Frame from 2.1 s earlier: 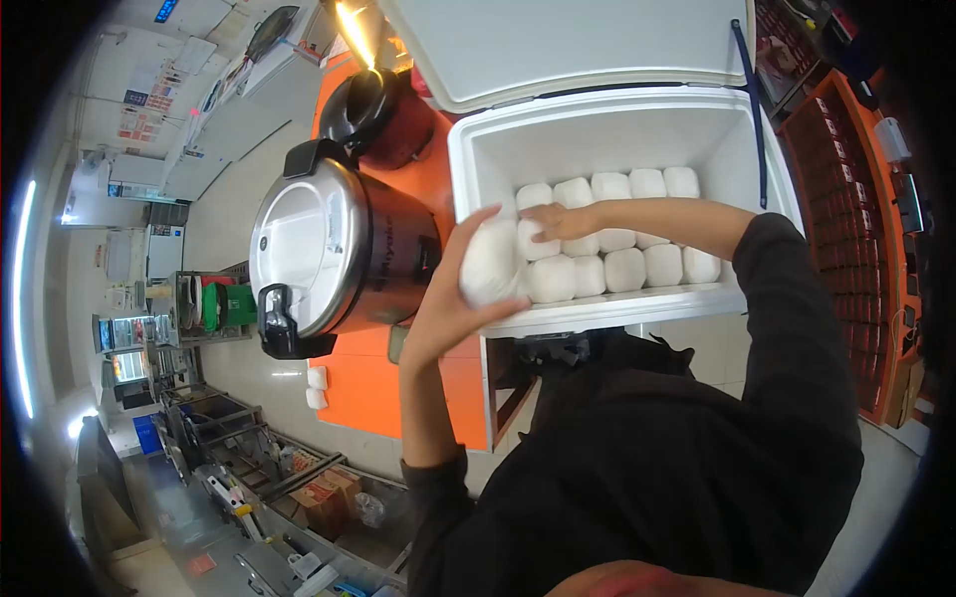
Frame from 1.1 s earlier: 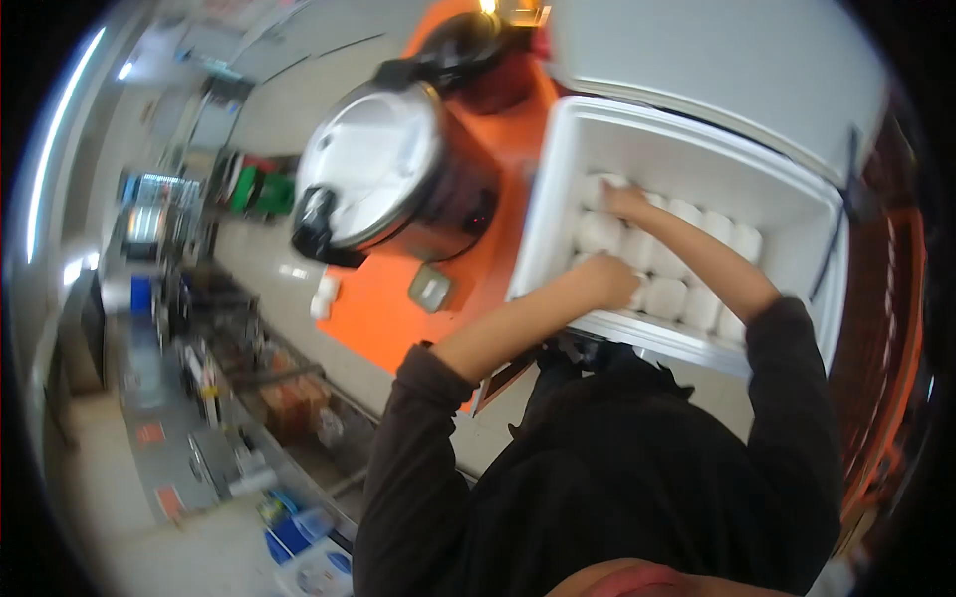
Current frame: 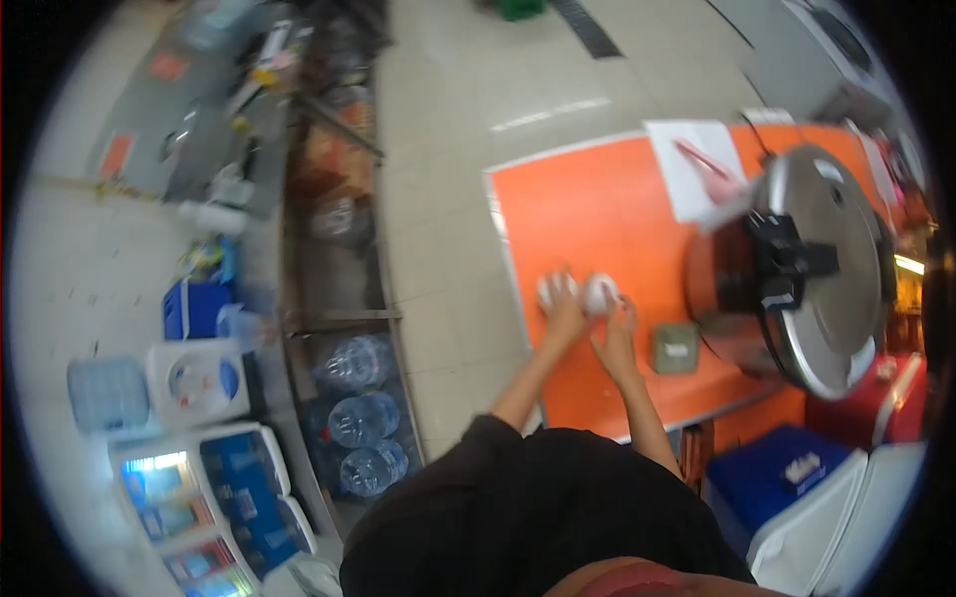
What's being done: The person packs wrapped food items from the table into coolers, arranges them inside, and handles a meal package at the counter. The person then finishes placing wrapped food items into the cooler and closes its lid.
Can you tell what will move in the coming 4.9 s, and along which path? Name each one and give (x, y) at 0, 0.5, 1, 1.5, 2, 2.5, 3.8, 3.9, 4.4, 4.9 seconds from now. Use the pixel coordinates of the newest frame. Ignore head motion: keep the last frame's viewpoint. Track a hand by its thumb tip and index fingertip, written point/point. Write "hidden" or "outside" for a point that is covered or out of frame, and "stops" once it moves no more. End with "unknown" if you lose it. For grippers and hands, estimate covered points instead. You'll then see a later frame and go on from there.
white wrapped rice ball: (554, 291) (565, 365) (733, 535) (770, 561) (750, 545) (746, 525) stops
white wrapped rice ball: (599, 294) (617, 428) (780, 585) (790, 500) (772, 514) stops
white wrapped rice ball: hidden hidden hidden hidden hidden hidden outside hidden (788, 489) (793, 492)
white wrapped rice ball: hidden hidden hidden hidden hidden hidden outside outside (745, 551) (740, 556)
left hand: (592, 308)/(587, 269) (561, 381)/(585, 367) (694, 550)/(746, 506) (753, 563)/(779, 541) (741, 542)/(753, 533) (741, 526)/(754, 511) outside outside (730, 560)/(751, 539) (737, 555)/(749, 534)
right hand: (589, 333)/(603, 300) (622, 459)/(620, 413) (768, 592)/(804, 553) (777, 523)/(803, 498) outside outside unknown

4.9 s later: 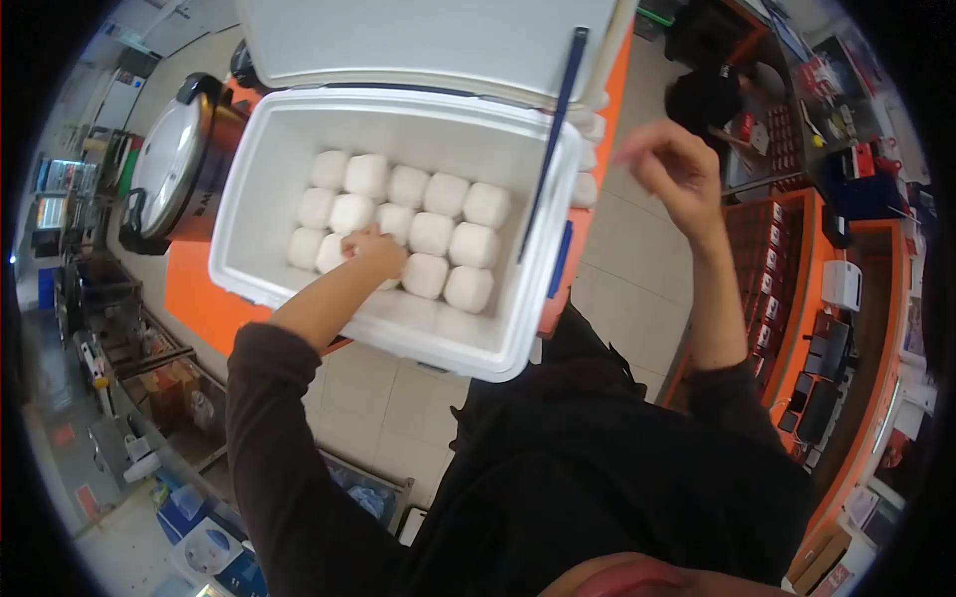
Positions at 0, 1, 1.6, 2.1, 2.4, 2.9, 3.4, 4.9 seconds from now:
white wrapped rice ball: hidden (614, 207) (390, 202) (391, 220) stops
white wrapped rice ball: hidden (561, 137) (644, 126) (397, 174) (400, 172) stops
white wrapped rice ball: hidden hidden hidden hidden hidden hidden (575, 146) (406, 275)
white wrapped rice ball: hidden hidden hidden hidden hidden hidden (601, 101) (428, 234)
left hand: (392, 273)/(383, 247) (635, 215)/(557, 187) (399, 206)/(385, 176) (367, 246)/(379, 213) (382, 243)/(372, 224) (637, 265)/(657, 234) (605, 148)/(607, 132) (427, 266)/(421, 246)
right hand: (625, 161)/(614, 139) (563, 147)/(547, 135) (676, 115)/(617, 98) (387, 183)/(374, 154) (397, 186)/(388, 164) (616, 152)/(606, 130) (607, 113)/(593, 88) (415, 216)/(405, 197)

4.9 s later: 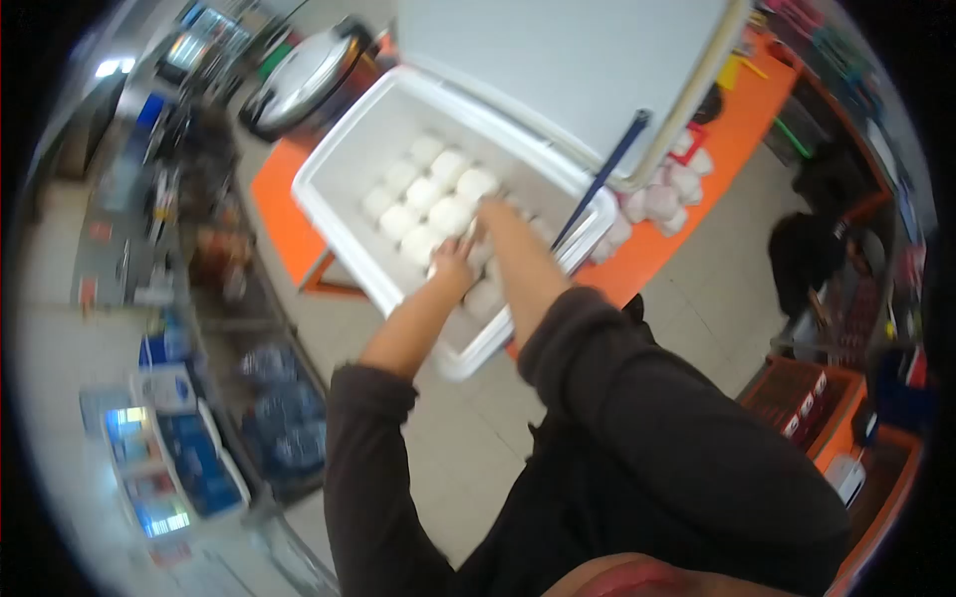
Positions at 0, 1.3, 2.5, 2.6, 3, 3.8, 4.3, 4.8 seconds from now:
left hand: (465, 268)/(470, 250) (845, 116)/(838, 109) unknown
right hand: (474, 222)/(475, 203) (833, 382)/(832, 383) (881, 343)/(882, 348) (882, 343)/(883, 348) (883, 346)/(884, 351) (909, 345)/(910, 337) unknown

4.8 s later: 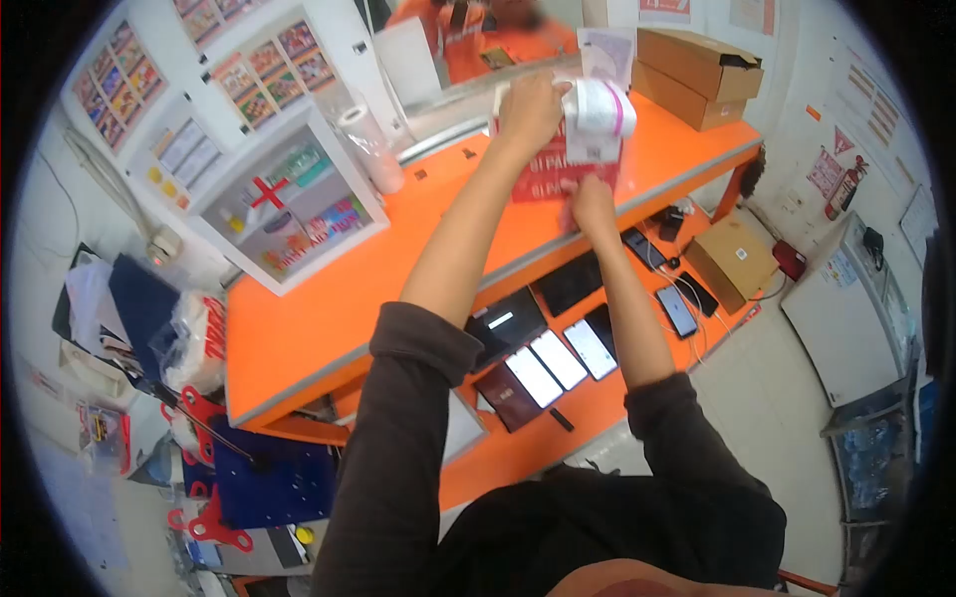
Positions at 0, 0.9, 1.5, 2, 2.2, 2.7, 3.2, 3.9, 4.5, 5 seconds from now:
left hand: (566, 84)/(555, 77) outside unknown
right hand: (566, 178)/(573, 195) (314, 515)/(301, 528) outside outside outside outside unknown

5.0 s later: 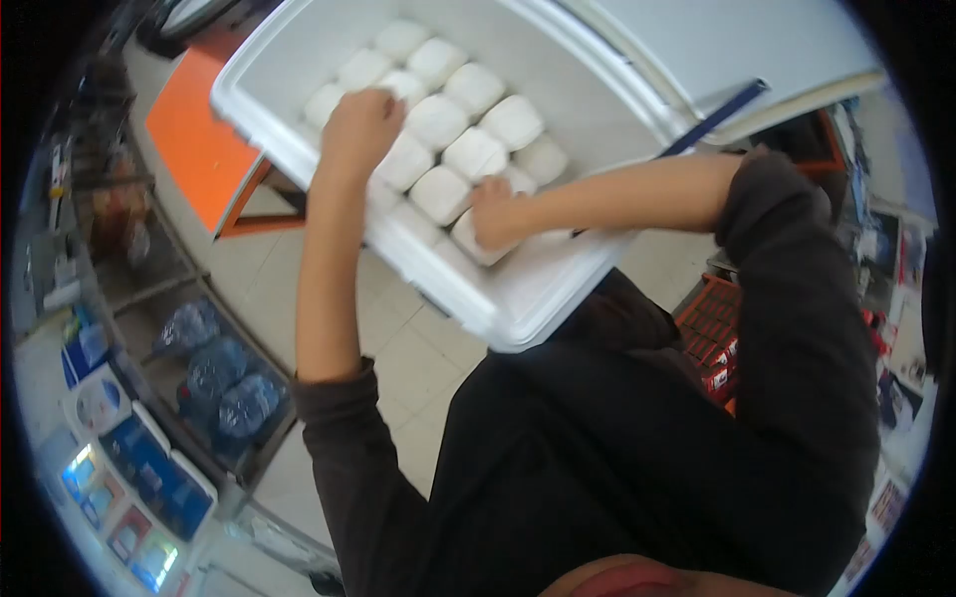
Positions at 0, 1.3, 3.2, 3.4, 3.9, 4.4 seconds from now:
white wrapped rice ball: hidden (642, 125) (642, 125) (646, 127) (584, 184) (587, 194)
white wrapped rice ball: hidden hidden (692, 128) (683, 120) (731, 210) (761, 167)
left hand: (401, 99)/(387, 109) (636, 239)/(642, 220) (691, 272)/(702, 266) (674, 162)/(682, 139) (617, 173)/(611, 159) (697, 231)/(651, 141)
right hand: (468, 225)/(479, 198) (763, 190)/(737, 178) (666, 163)/(662, 138) (672, 117)/(676, 92) (759, 193)/(735, 180) (846, 181)/(770, 104)

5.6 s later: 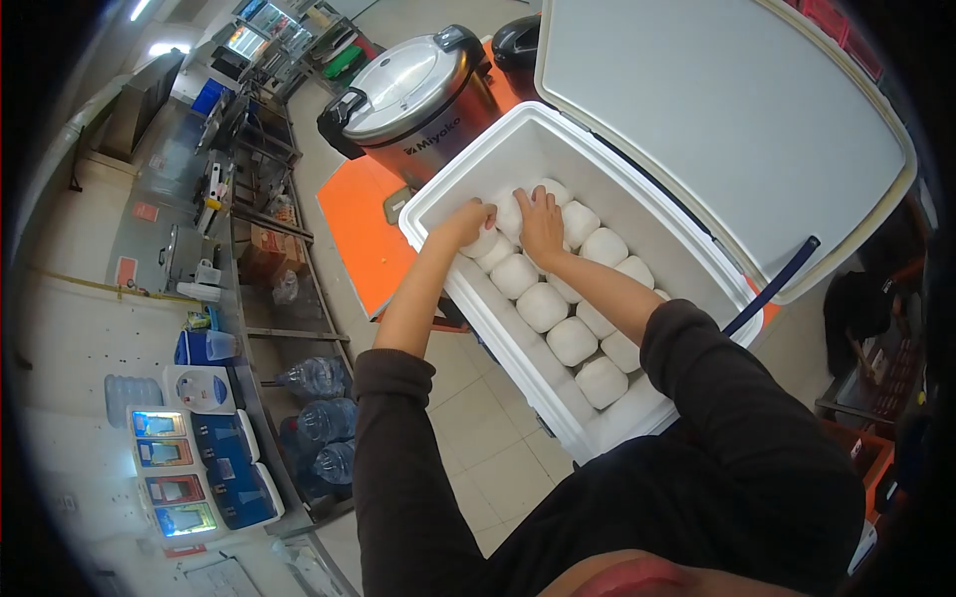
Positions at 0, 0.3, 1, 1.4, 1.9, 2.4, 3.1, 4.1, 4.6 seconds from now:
white wrapped rice ball: (788, 264) (788, 264) (788, 264) (789, 267) (856, 335) (897, 342) (546, 180) hidden hidden
white wrapped rice ball: hidden hidden (757, 255) (757, 255) (754, 266) (746, 442) (503, 268) hidden hidden
white wrapped rice ball: hidden hidden (789, 236) (789, 236) (789, 236) (789, 236) (789, 236) (789, 236) (797, 283)
left hand: (481, 226)/(493, 217) (481, 230)/(494, 209) (494, 247)/(495, 217) (851, 332)/(849, 307) (754, 278)/(757, 263) (743, 477)/(769, 434) (530, 273)/(531, 264) (749, 353)/(741, 350) (775, 240)/(781, 213)
right hand: (528, 222)/(516, 191) (544, 237)/(533, 211) (792, 311)/(796, 298) (775, 281)/(782, 253) (863, 325)/(852, 312) (914, 334)/(895, 304) (539, 192)/(521, 177) (797, 283)/(792, 260) (790, 295)/(801, 265)

